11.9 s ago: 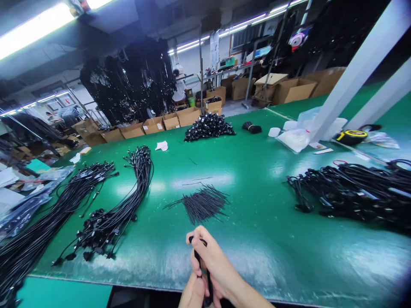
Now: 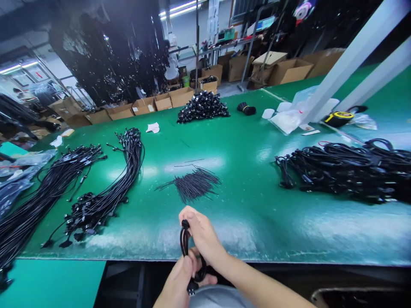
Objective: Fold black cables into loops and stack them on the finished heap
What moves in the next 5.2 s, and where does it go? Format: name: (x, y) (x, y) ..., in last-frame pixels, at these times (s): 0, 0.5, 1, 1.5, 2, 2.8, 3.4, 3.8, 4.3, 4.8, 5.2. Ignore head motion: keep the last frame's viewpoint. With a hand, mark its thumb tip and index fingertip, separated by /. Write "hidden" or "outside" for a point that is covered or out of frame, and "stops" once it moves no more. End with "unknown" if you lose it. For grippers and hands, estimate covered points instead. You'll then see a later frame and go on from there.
black cable: (188, 257) (195, 255) (200, 252) (206, 230) (177, 226) (189, 233) (195, 237) (189, 233) (178, 223) (173, 235) (171, 243)
left hand: (188, 254)/(200, 266) (196, 256)/(196, 244) (203, 251)/(211, 263) unknown
right hand: (189, 211)/(182, 226) (186, 210)/(180, 226) (194, 206)/(187, 228) (205, 209)/(195, 234) (214, 172)/(214, 174) (188, 254)/(183, 250) (193, 263)/(194, 253) (192, 248)/(195, 247) (175, 227)/(187, 239) (179, 233)/(186, 246) (177, 238)/(190, 255)

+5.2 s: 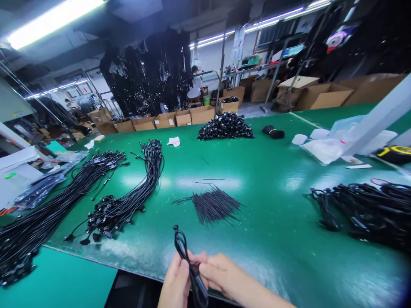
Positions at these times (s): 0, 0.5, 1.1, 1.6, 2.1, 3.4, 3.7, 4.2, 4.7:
black cable: (190, 267) (203, 261) (209, 261) (217, 261) (218, 259) (229, 252) (222, 260) stops
left hand: (184, 257)/(192, 255) (213, 276)/(213, 259) (202, 260)/(217, 265) (208, 263)/(225, 266) (211, 256)/(231, 270) (227, 261)/(222, 274) (225, 265)/(219, 250) (226, 257)/(236, 266) (222, 248)/(230, 259)
right hand: (198, 263)/(210, 287) (203, 240)/(197, 229) (208, 220)/(202, 216) (211, 232)/(209, 240) (216, 238)/(208, 237) (227, 236)/(219, 241) (223, 242)/(212, 246) (228, 232)/(218, 222) (224, 231)/(218, 230)

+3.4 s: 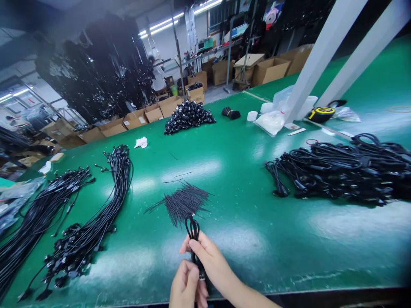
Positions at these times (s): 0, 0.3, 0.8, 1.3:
black cable: (195, 252) (189, 265) (190, 266) (188, 268)
left hand: (194, 264)/(195, 276) (192, 269)/(191, 250) (189, 264)/(203, 265) (185, 255)/(198, 259)
right hand: (190, 238)/(184, 246) (184, 248)/(177, 254) (187, 236)/(179, 227) (184, 236)/(181, 235)

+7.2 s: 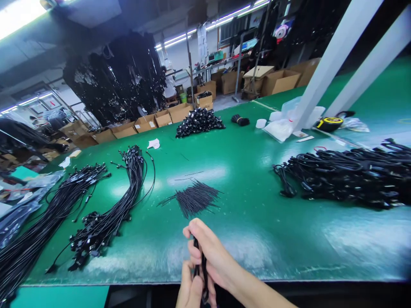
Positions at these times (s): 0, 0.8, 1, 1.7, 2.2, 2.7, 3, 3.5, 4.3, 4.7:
black cable: (200, 265) (210, 263) (214, 262) (201, 253) (197, 251) (193, 250) (194, 252) (197, 255) (200, 260) (210, 261)
black twist tie: hidden hidden hidden hidden hidden (223, 195) (237, 203) (192, 252) (194, 259) hidden
right hand: (190, 223)/(190, 238) (191, 224)/(192, 237) (198, 220)/(200, 229) (219, 208)/(218, 216) (229, 202)/(228, 205) (229, 196)/(227, 199) (240, 206)/(231, 203) (215, 263)/(213, 273) (209, 282)/(205, 278) (214, 279)/(199, 263)

